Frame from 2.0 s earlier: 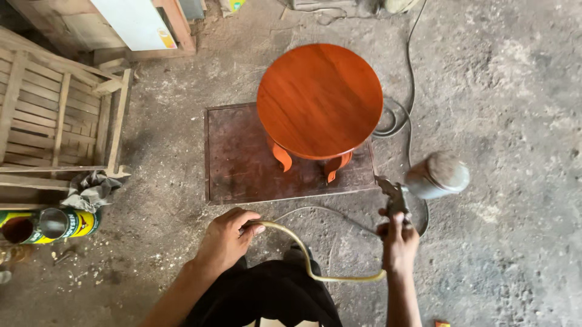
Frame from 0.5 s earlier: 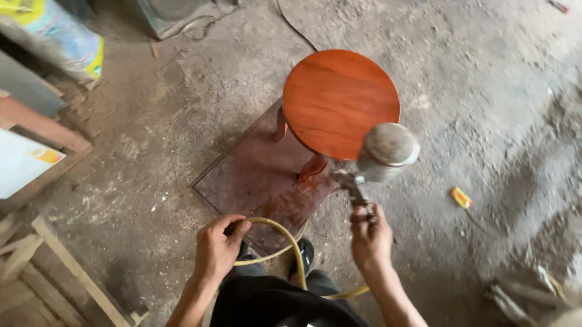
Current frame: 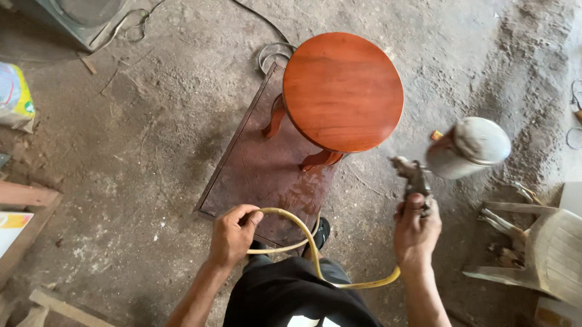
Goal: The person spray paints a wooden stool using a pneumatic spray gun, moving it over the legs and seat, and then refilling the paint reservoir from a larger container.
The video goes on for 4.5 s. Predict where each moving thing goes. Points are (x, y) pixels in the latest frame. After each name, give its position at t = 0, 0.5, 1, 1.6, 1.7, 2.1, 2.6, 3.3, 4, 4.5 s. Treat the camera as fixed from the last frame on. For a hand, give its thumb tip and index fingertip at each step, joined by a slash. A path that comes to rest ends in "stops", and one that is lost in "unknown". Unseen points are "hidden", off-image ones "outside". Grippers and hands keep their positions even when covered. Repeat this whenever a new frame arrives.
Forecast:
metal spray gun with paint cup: (452, 158) (358, 153) (468, 158) (346, 133) (346, 130) (439, 131) (384, 120) (438, 118) (370, 102) (409, 99)
yellow air hose: (313, 246) (293, 239) (311, 254) (291, 240) (294, 242) (312, 253) (297, 244) (316, 249) (302, 237) (306, 241)
left hand: (261, 212)/(259, 210) (247, 197)/(245, 194) (259, 201)/(258, 197) (250, 199)/(248, 196) (251, 199)/(249, 197) (261, 199)/(259, 196) (252, 198)/(250, 195) (263, 196)/(262, 192) stops
right hand: (418, 193)/(407, 200) (343, 200)/(340, 211) (422, 185)/(413, 200) (330, 179)/(328, 189) (333, 177)/(329, 186) (408, 164)/(399, 181) (363, 159)/(355, 173) (413, 151)/(401, 168) (351, 142)/(345, 159) (383, 137)/(375, 149)

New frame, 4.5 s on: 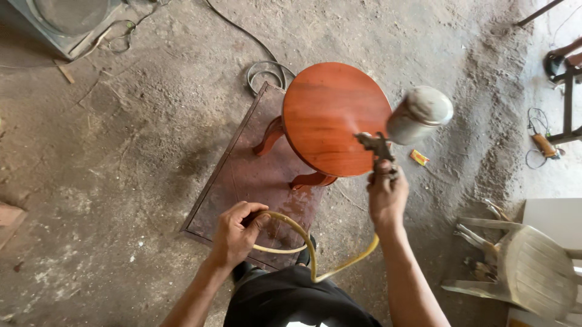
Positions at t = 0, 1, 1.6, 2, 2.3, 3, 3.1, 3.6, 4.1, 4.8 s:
metal spray gun with paint cup: (409, 124) (351, 109) (459, 119) (377, 102) (355, 85) (452, 97) (428, 91) (369, 72) (461, 87) (362, 55)
yellow air hose: (313, 260) (313, 259) (328, 256) (319, 253) (324, 253) (338, 251) (333, 251) (326, 253) (349, 254) (337, 255)
left hand: (269, 216)/(267, 210) (272, 217)/(271, 210) (277, 214)/(275, 207) (274, 210)/(274, 204) (277, 207)/(275, 202) (285, 209)/(282, 202) (281, 207)/(279, 201) (272, 207)/(271, 199) (292, 211)/(288, 201) (279, 210)/(275, 203)
right hand: (385, 159)/(376, 170) (337, 151)/(335, 163) (430, 138)/(415, 146) (362, 135)/(352, 151) (348, 125)/(340, 143) (430, 117)/(417, 136) (413, 115)/(401, 137) (369, 101)/(356, 126) (441, 106)/(427, 126) (361, 87)/(354, 114)

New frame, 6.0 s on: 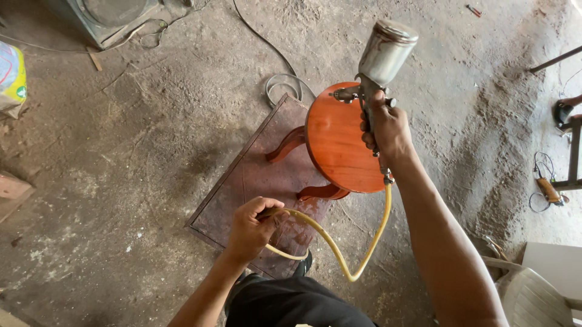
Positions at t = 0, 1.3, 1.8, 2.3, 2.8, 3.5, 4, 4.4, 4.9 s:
metal spray gun with paint cup: (379, 68) (385, 55) (453, 76) (398, 73) (430, 89) (413, 90) (415, 99) (475, 129) (391, 108)
yellow air hose: (345, 268) (356, 262) (367, 265) (349, 270) (357, 273) (348, 272) (348, 277) (357, 284) (338, 281)
left hand: (287, 213)/(283, 207) (288, 211)/(286, 206) (299, 214)/(297, 207) (295, 214)/(293, 207) (301, 217)/(300, 210) (303, 218)/(300, 210) (298, 223)/(296, 215) (307, 229)/(306, 223) (298, 228)/(295, 220)
right hand: (377, 91)/(368, 117) (384, 75)/(377, 107) (433, 89)/(428, 123) (390, 94)/(379, 121) (421, 109)/(409, 135) (404, 110)/(391, 135) (409, 123)/(395, 144) (453, 140)/(440, 163) (385, 134)/(370, 154)

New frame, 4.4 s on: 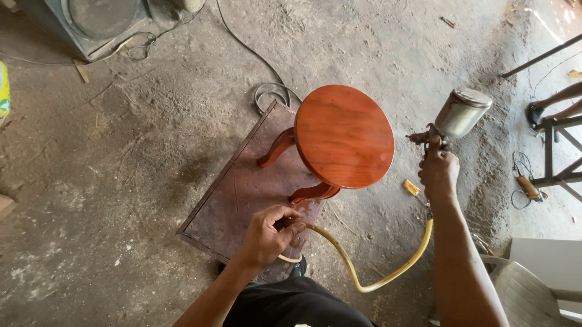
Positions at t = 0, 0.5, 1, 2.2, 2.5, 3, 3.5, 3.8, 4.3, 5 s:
metal spray gun with paint cup: (455, 123) (375, 106) (426, 125) (385, 130) (438, 144) (384, 135) (420, 154) (438, 170) (365, 153) (416, 178)
yellow air hose: (354, 275) (335, 274) (344, 280) (328, 276) (340, 282) (328, 276) (330, 282) (331, 283) (323, 275) (328, 278)
right hand: (435, 134)/(425, 157) (372, 130)/(359, 151) (412, 149)/(403, 170) (380, 157)/(368, 176) (422, 167)/(409, 187) (379, 164)/(365, 183) (407, 180)/(393, 197) (416, 188)/(403, 204) (361, 192)/(350, 206) (402, 206)/(387, 223)

